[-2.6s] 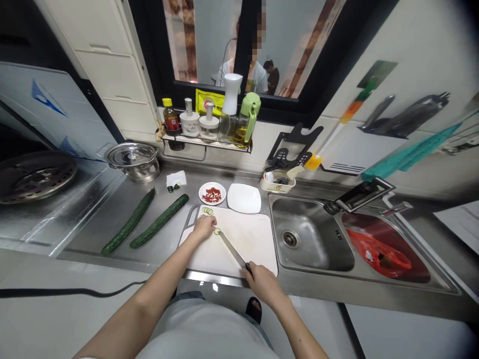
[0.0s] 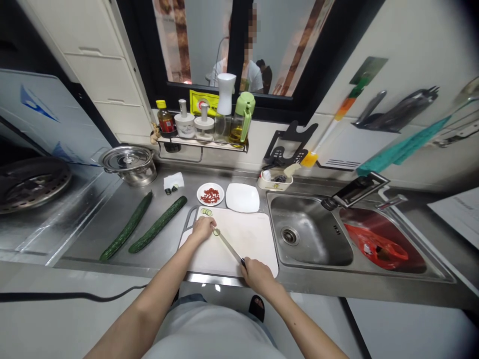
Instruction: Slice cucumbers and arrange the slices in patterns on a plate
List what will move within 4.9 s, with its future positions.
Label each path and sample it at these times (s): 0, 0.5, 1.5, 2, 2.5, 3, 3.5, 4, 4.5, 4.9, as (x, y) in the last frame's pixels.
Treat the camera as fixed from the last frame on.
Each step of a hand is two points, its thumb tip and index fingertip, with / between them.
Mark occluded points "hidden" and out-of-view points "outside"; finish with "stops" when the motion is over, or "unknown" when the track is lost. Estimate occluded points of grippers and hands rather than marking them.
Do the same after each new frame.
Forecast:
black-handled kitchen knife: (233, 250) (234, 251) (248, 243) stops
round cucumber slice: (216, 232) (217, 232) (218, 232) (219, 236) (199, 229) (200, 229) hidden hidden hidden hidden
round cucumber slice: (210, 212) (210, 212) (210, 212) (210, 212) (210, 212) (210, 212) (209, 213) (209, 212) (210, 213) (218, 232)
left hand: (212, 227)/(215, 225) (212, 227)/(215, 225) (216, 230)/(216, 229) (217, 235)/(218, 234) (197, 228)/(198, 227) (197, 227)/(199, 225) (209, 215)/(209, 212) (208, 214)/(209, 212) (208, 213)/(211, 212) (214, 229)/(218, 227)
right hand: (243, 265)/(244, 267) (246, 267)/(247, 269) (256, 260)/(256, 265) stops

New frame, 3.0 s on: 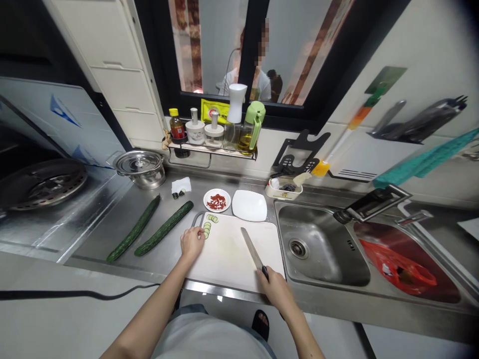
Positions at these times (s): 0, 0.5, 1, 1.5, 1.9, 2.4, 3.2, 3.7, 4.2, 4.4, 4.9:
black-handled kitchen knife: (253, 251) (254, 250) (254, 250) (254, 251) (253, 251) (242, 261) (240, 260) (239, 257) stops
round cucumber slice: (215, 219) (215, 220) (215, 219) (216, 219) (222, 240) stops
left hand: (202, 233)/(204, 231) (214, 221)/(215, 219) (214, 220)/(215, 219) (213, 220)/(216, 219) (219, 236)/(223, 235) stops
right hand: (260, 269)/(261, 274) (261, 269)/(261, 274) (261, 269)/(261, 275) (261, 269)/(261, 273) (260, 269)/(261, 274) (252, 280)/(255, 286) (252, 278)/(255, 282) (250, 274)/(253, 278) stops

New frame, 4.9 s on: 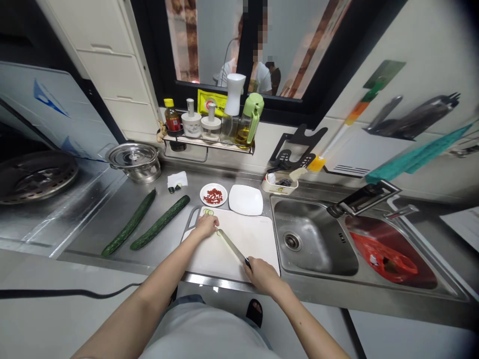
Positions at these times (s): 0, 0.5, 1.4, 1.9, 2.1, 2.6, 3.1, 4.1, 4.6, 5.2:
black-handled kitchen knife: (234, 248) (235, 249) (236, 247) (247, 250) stops
round cucumber slice: (219, 232) (218, 232) (218, 233) (220, 232) (220, 232) (220, 234) (199, 232) (201, 231) hidden hidden
round cucumber slice: (210, 211) (210, 211) (210, 211) (210, 211) (210, 211) (210, 211) (210, 211) (210, 211) (211, 212) (218, 223)
left hand: (216, 229)/(218, 226) (216, 229)/(218, 226) (216, 228)/(218, 226) (217, 230)/(218, 229) (217, 231)/(218, 230) (217, 233)/(219, 232) (197, 231)/(198, 230) (199, 230)/(200, 227) (210, 213)/(211, 210) (215, 220)/(217, 218)
right hand: (246, 265)/(248, 268) (246, 265)/(248, 268) (251, 261)/(252, 260) (257, 268)/(259, 272) (259, 268)/(260, 273) (258, 268)/(259, 272) stops

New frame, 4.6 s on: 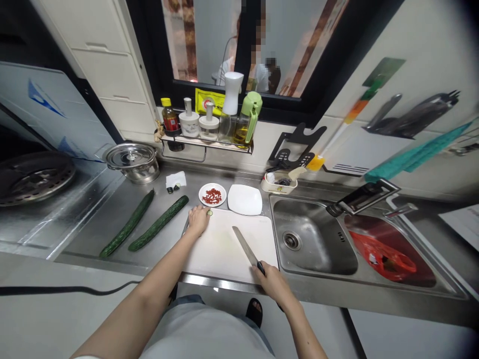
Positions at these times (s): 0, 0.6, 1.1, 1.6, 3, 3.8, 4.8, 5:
black-handled kitchen knife: (247, 248) (247, 248) (240, 252) (237, 255) (236, 253) (235, 252) stops
round cucumber slice: (210, 212) (217, 223) (220, 232) stops
left hand: (208, 214)/(210, 210) (214, 220)/(216, 218) (215, 228)/(218, 225) stops
right hand: (255, 266)/(256, 271) (255, 266)/(256, 271) (250, 270)/(252, 276) (247, 272)/(250, 278) (246, 269)/(248, 274) (246, 268)/(247, 271) (249, 262)/(251, 263) (249, 263)/(251, 264)

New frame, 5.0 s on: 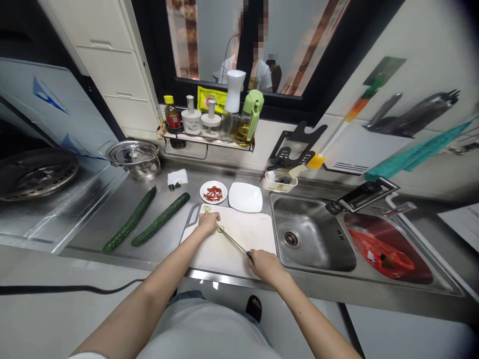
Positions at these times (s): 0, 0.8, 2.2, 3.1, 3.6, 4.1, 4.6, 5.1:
black-handled kitchen knife: (237, 244) (249, 241) (247, 238) (247, 239) (248, 239) (244, 246) (240, 251) (240, 251)
round cucumber slice: (221, 229) (221, 228) (200, 233) (200, 233) (200, 233) hidden hidden hidden
round cucumber slice: (208, 208) (208, 208) (208, 208) (208, 208) (209, 208) (222, 229) stops
left hand: (217, 225)/(219, 221) (220, 228)/(220, 226) (196, 232)/(197, 232) (207, 208)/(208, 207) (209, 210)/(210, 208) (219, 227)/(222, 223) stops
right hand: (250, 258)/(251, 259) (256, 259)/(258, 266) (255, 256)/(256, 261) (255, 258)/(257, 261) (255, 257)/(257, 261) (253, 265)/(256, 269) (251, 270)/(253, 275) (252, 269)/(255, 274)

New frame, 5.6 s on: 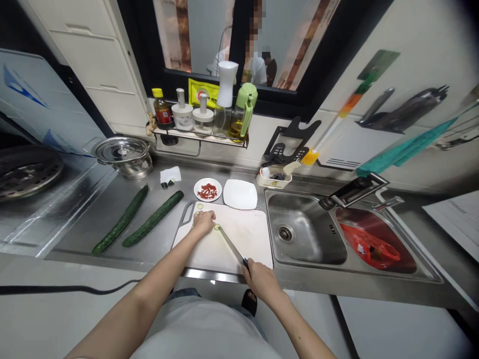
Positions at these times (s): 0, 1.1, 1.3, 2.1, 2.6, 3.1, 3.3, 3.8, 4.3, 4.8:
black-handled kitchen knife: (234, 247) (231, 244) (231, 244) (232, 244) (233, 243) (233, 243) (235, 245) (244, 241) stops
round cucumber slice: (217, 226) (217, 227) (217, 227) (218, 226) (217, 227) (217, 227) (217, 227) (219, 226) (216, 229) (196, 235)
left hand: (214, 223)/(214, 219) (214, 223)/(214, 220) (214, 223)/(214, 219) (213, 223)/(214, 219) (214, 223)/(214, 219) (214, 223)/(214, 219) (213, 222)/(214, 219) (217, 226)/(216, 225) (215, 228)/(216, 227) (194, 235)/(195, 234)
right hand: (245, 267)/(247, 268) (243, 262)/(245, 264) (243, 262)/(245, 264) (244, 262)/(246, 264) (244, 258)/(247, 260) (245, 259)/(247, 262) (247, 264)/(250, 267) (253, 263)/(253, 268) (252, 260)/(252, 265) (251, 259)/(252, 262)

